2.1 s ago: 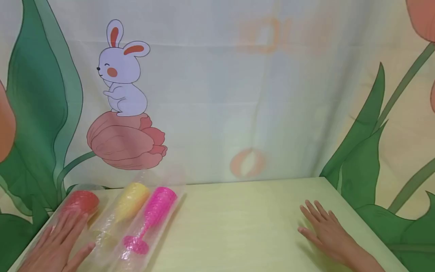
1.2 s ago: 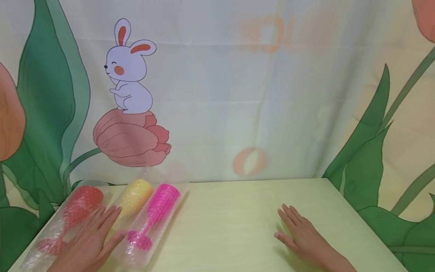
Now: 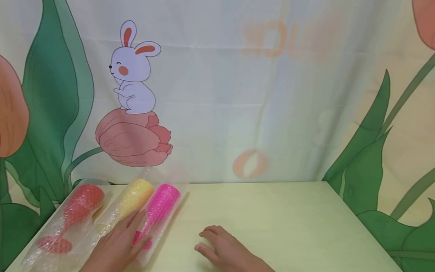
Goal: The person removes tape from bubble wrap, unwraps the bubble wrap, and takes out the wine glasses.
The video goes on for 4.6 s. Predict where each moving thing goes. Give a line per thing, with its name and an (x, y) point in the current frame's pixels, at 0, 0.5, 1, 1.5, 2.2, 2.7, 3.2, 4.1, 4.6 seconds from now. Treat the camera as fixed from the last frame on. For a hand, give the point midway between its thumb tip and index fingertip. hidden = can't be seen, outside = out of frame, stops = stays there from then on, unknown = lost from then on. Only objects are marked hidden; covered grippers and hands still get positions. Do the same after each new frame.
pink plastic wine glass: (157, 212) (158, 212) (169, 217) (176, 222) (184, 225) (193, 228) (203, 229) (217, 232) (220, 230)
clear bubble wrap sheet: (152, 222) (154, 222) (168, 226) (177, 229) (186, 231) (195, 233) (206, 235) (221, 237) (224, 237)
left hand: (153, 215) (157, 214) (170, 218) (177, 222) (185, 224) (192, 219) (201, 216) (211, 218) (215, 212)
right hand: (196, 229) (183, 231) (183, 215) (185, 214) (196, 220) (204, 224) (214, 226) (226, 221) (226, 217)

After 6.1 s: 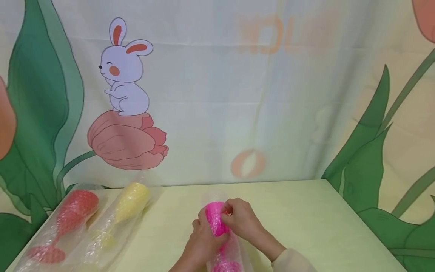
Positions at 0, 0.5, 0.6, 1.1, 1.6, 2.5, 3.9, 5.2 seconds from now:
clear bubble wrap sheet: (225, 239) (226, 240) (225, 240) (227, 240) (226, 240) (223, 237) (220, 236) (215, 238)
left hand: (211, 212) (214, 211) (214, 211) (216, 210) (215, 212) (211, 209) (208, 205) (205, 203)
right hand: (218, 207) (215, 206) (215, 205) (216, 204) (222, 205) (226, 203) (226, 201) (225, 199)

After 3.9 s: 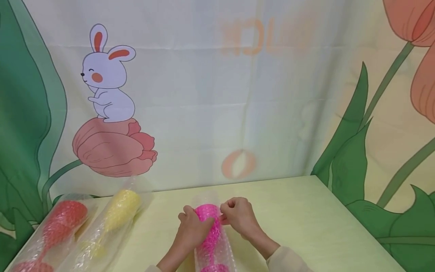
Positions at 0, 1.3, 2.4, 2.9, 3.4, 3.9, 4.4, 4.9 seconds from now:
right hand: (218, 202) (217, 201) (226, 199) (237, 202) (245, 213) (248, 218) (247, 216) (238, 214)

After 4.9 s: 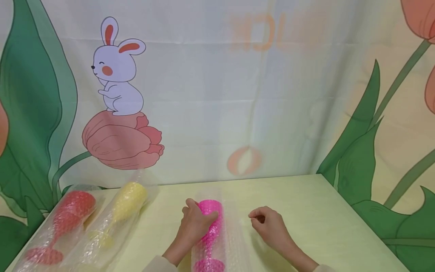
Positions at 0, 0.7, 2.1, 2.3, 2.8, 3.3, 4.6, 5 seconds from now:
pink plastic wine glass: (210, 230) (210, 231) (201, 231) (197, 231) (196, 231) (198, 232) (195, 231) (200, 232)
left hand: (203, 202) (203, 202) (201, 202) (201, 201) (202, 202) (197, 202) (194, 205) (195, 205)
right hand: (243, 210) (223, 226) (217, 234) (215, 234) (214, 237) (221, 237) (221, 235) (227, 236)

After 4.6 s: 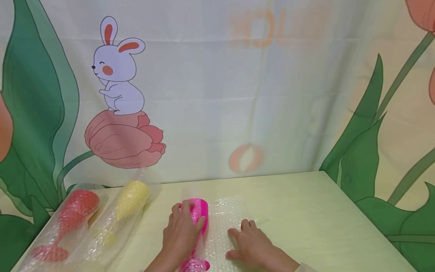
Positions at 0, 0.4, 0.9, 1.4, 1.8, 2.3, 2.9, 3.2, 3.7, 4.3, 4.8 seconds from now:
pink plastic wine glass: (197, 229) (202, 230) (206, 230) (205, 230) (204, 231) (203, 231) (199, 231) (197, 233) stops
clear bubble wrap sheet: (217, 233) (222, 233) (226, 234) (226, 235) (225, 236) (224, 238) (221, 239) (219, 241) (217, 244) (213, 243) (210, 244)
left hand: (196, 203) (197, 203) (201, 203) (199, 203) (196, 204) (194, 205) (190, 205) (186, 206) (182, 206) (174, 210) (163, 217)
right hand: (223, 232) (229, 233) (234, 232) (232, 224) (225, 216) (211, 209) (206, 210) (198, 212) (191, 215) stops

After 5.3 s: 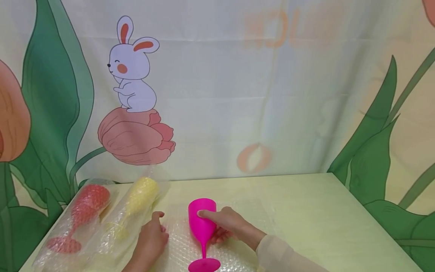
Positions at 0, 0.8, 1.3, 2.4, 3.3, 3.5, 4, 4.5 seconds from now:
left hand: (166, 214) (173, 226) (180, 233) stops
right hand: (200, 212) (201, 212) (201, 209) (200, 208) (199, 205) (199, 201) (200, 196) (203, 200)

